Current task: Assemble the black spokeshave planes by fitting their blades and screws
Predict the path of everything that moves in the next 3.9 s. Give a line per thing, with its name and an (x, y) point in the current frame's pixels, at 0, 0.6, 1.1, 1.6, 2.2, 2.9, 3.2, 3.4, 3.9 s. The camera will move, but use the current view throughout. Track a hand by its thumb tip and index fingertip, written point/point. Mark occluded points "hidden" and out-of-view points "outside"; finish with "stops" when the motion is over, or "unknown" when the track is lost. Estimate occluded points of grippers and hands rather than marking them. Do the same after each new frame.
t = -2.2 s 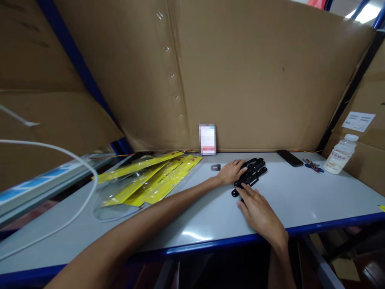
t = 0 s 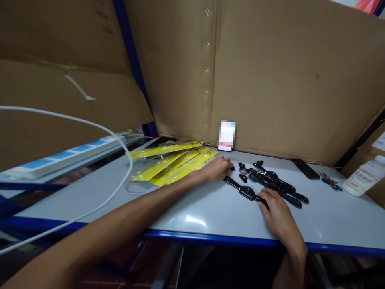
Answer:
black spokeshave body: (247, 193) (247, 194) (247, 194) (248, 194) (253, 191) (258, 176) (259, 177) (257, 181) (256, 183)
slotted steel blade: (231, 169) (231, 171) (225, 172) (224, 171) (246, 168) (252, 186) (254, 187) (255, 187) (255, 190)
left hand: (229, 170)/(234, 169) (231, 174)/(228, 171) (224, 176)/(224, 172) (223, 170)/(228, 164) (247, 168)/(239, 166) (254, 181)/(249, 183) (256, 183)/(249, 183) (255, 183)/(248, 182) (256, 186)/(248, 185)
right hand: (262, 201)/(255, 196) (260, 201)/(254, 198) (260, 202)/(254, 199) (261, 202)/(257, 201) (265, 201)/(259, 198) (264, 187)/(263, 189) (266, 189)/(262, 188) (263, 190)/(260, 192) (262, 188)/(261, 201)

